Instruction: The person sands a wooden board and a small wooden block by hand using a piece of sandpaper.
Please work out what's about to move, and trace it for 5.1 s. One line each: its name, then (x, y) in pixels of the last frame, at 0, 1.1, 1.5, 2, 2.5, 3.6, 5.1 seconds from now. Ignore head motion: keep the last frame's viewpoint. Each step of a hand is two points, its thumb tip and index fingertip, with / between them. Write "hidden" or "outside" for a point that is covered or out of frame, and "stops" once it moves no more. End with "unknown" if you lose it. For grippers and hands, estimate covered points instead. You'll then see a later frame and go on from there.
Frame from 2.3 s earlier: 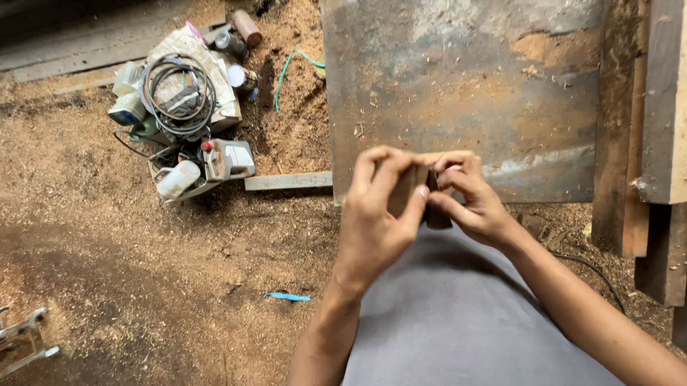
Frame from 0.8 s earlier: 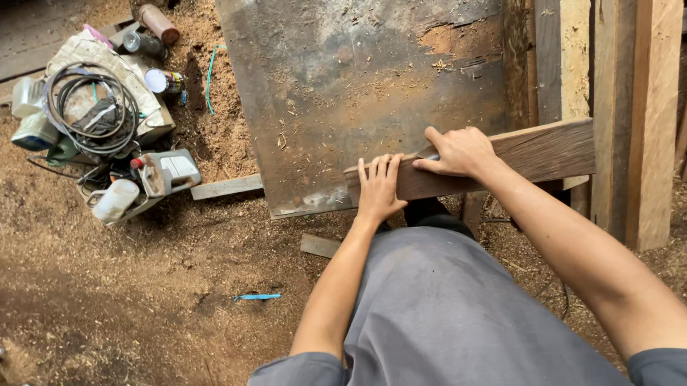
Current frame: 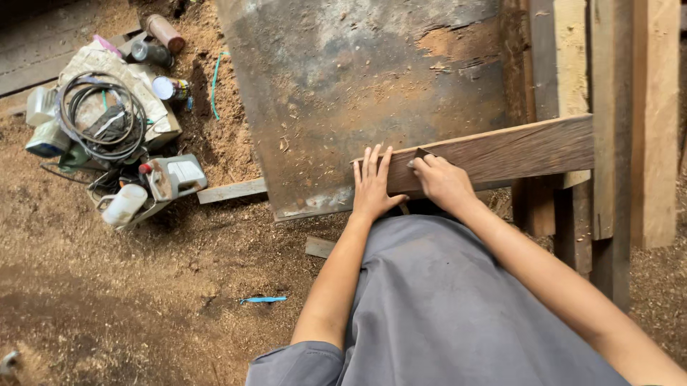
long brown wooden board: (478, 158) (479, 149) (479, 148) (482, 150) (482, 151) (478, 143) (480, 151)
dark piece of sandpaper: (421, 160) (424, 153) (439, 156) (395, 172) (433, 147) (427, 160) (436, 154)
left hand: (406, 200)/(389, 147) (371, 206)/(367, 167) (370, 203)/(367, 167) (371, 205)/(367, 168) (370, 202)/(368, 168) (394, 200)/(383, 174) (381, 205)/(377, 168)
right hand: (416, 172)/(417, 165) (420, 171)/(406, 163) (432, 175)/(423, 171) (404, 186)/(390, 179) (430, 166)/(421, 161) (427, 174)/(423, 170) (430, 168)/(432, 167)

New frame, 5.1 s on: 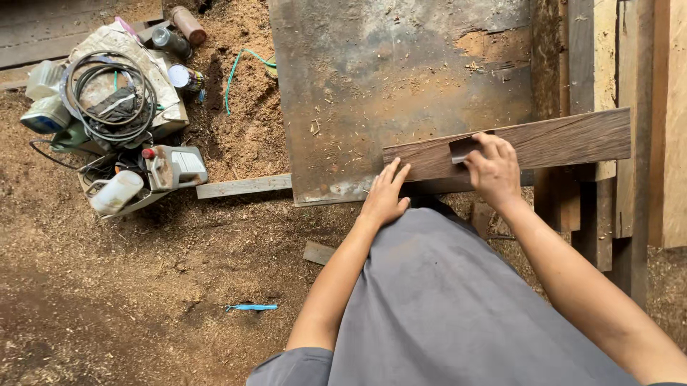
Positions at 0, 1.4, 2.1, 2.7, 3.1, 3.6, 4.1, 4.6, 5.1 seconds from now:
dark piece of sandpaper: (470, 148) (447, 141) (489, 140) (507, 134) (530, 133) (531, 128) (524, 137) (487, 158) (508, 156)
left hand: (407, 201)/(407, 164) (408, 192)/(405, 147) (454, 184)/(452, 127) (459, 183)/(461, 131) (459, 185)/(461, 128) (454, 189)/(460, 139) (448, 196)/(456, 145) stops
right hand: (464, 161)/(465, 161) (447, 152)/(446, 146) (490, 153)/(493, 147) (507, 149)/(508, 142) (531, 146)/(535, 145) (523, 141)/(523, 143) (516, 147)/(511, 148) (483, 175)/(477, 164) (505, 164)/(499, 153)

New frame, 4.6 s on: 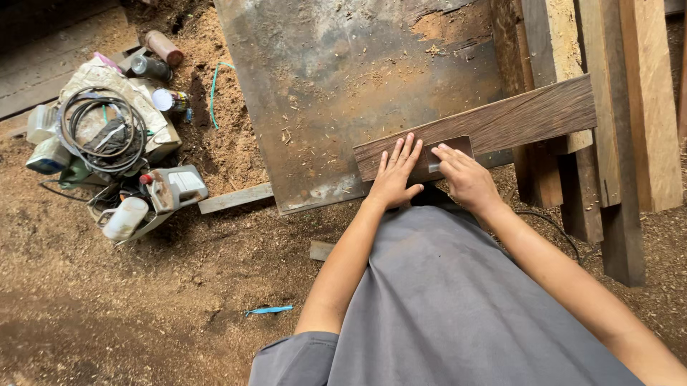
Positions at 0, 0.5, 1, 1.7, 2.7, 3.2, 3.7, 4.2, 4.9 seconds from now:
long brown wooden board: (479, 131) (478, 134) (481, 130) (478, 133) (474, 128) (470, 132) (475, 132) (480, 130) (383, 191)
dark piece of sandpaper: (448, 153) (468, 149) (529, 122) (497, 126) (472, 124) (484, 122) (572, 89) (594, 87) (382, 163)
left hand: (420, 191)/(419, 141) (416, 190)/(418, 143) (428, 184)/(431, 134) (431, 182)/(436, 132) (437, 179)/(437, 122) (445, 174)/(430, 113) (496, 161)/(493, 88) (525, 149)/(535, 78) (420, 219)/(348, 144)
right hand: (447, 170)/(439, 161) (466, 158)/(458, 147) (511, 133)/(510, 119) (491, 138)/(489, 139) (475, 137)/(471, 138) (483, 133)/(475, 133) (558, 100)/(559, 87) (598, 110)/(600, 105) (387, 196)/(386, 191)

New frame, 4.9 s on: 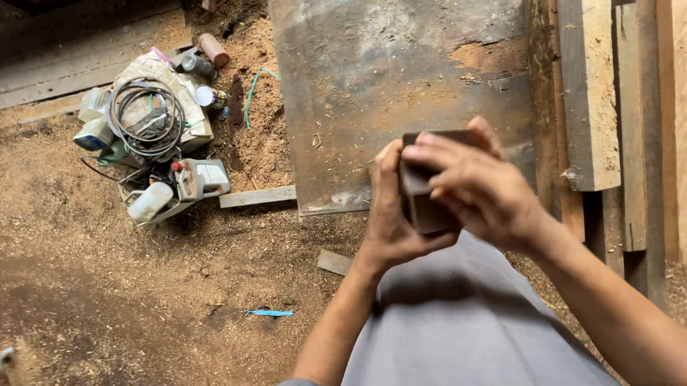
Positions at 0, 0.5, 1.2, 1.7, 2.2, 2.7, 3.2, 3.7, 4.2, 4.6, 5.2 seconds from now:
long brown wooden board: (427, 193) (370, 187) (375, 205) (377, 195) (384, 195) (397, 205) (401, 190) (403, 190) (404, 202) (396, 181) (416, 181)
dark piece of sandpaper: (436, 163) (372, 207) (376, 180) (381, 228) (381, 233) (394, 161) (386, 233) (392, 200) (390, 173) (390, 182) (414, 205)
left hand: (456, 227)/(404, 143) (414, 228)/(347, 152) (408, 234)/(346, 154) (415, 232)/(351, 151) (418, 236)/(361, 156) (431, 238)/(373, 153) (427, 239)/(392, 160) (430, 240)/(393, 158) (436, 238)/(394, 149) (442, 233)/(406, 144) (446, 226)/(430, 153)
right hand: (435, 195)/(434, 190) (370, 229)/(379, 234) (384, 206)/(385, 198) (392, 255)/(382, 255) (394, 262)/(377, 257) (401, 196)/(402, 188) (401, 264)/(380, 253) (403, 239)/(406, 235) (394, 207)/(395, 198) (396, 215)/(387, 210) (413, 235)/(415, 235)

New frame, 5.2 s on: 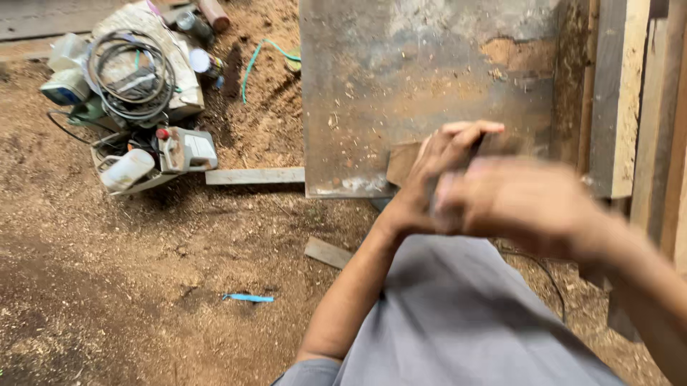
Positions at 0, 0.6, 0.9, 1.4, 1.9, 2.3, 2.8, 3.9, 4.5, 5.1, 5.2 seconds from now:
long brown wooden board: (462, 166) (459, 170) (439, 163) (423, 185) (437, 203) (449, 194) (440, 190) (446, 201) (443, 192) (444, 199) (446, 200)
dark piece of sandpaper: (470, 188) (467, 180) (449, 197) (458, 184) (484, 193) (517, 186) (470, 210) (497, 218) (480, 214) (486, 227) (490, 225)
left hand: (488, 215)/(484, 137) (477, 226)/(467, 129) (460, 220)/(430, 119) (452, 247)/(425, 135) (453, 243)/(474, 149) (476, 225)/(481, 160) (476, 224)/(478, 172) (466, 228)/(482, 177) (474, 222)/(482, 171) (475, 229)/(482, 180) (472, 229)/(480, 177)
right hand: (466, 219)/(468, 219) (473, 219)/(474, 216) (455, 213)/(447, 215) (482, 215)/(466, 204) (501, 224)/(477, 159) (527, 216)/(503, 140) (475, 245)/(474, 176) (494, 241)/(497, 189) (485, 242)/(486, 186) (501, 254)/(473, 192) (503, 249)/(472, 188)

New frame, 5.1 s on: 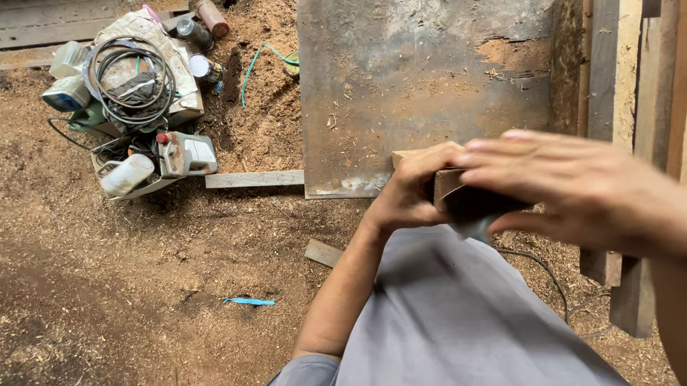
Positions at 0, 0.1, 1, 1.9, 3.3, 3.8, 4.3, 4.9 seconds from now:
long brown wooden board: (443, 182) (445, 183) (438, 177) (449, 180) (469, 170) (460, 185) (454, 172) (456, 164)
dark piece of sandpaper: (485, 207) (490, 204) (476, 184) (497, 162) (456, 202) (481, 170) (445, 222) (446, 209)
left hand: (474, 211)/(480, 161) (472, 212)/(478, 159) (486, 218)/(484, 156) (484, 204)/(475, 152) (479, 211)/(470, 133) (493, 214)/(468, 116) (484, 191)/(436, 124) (485, 198)/(437, 126)
right hand: (501, 233)/(471, 172) (503, 228)/(471, 168) (486, 205)/(477, 152) (502, 198)/(472, 170) (464, 219)/(448, 199) (481, 174)/(464, 161) (457, 244)/(433, 230) (465, 232)/(441, 220)

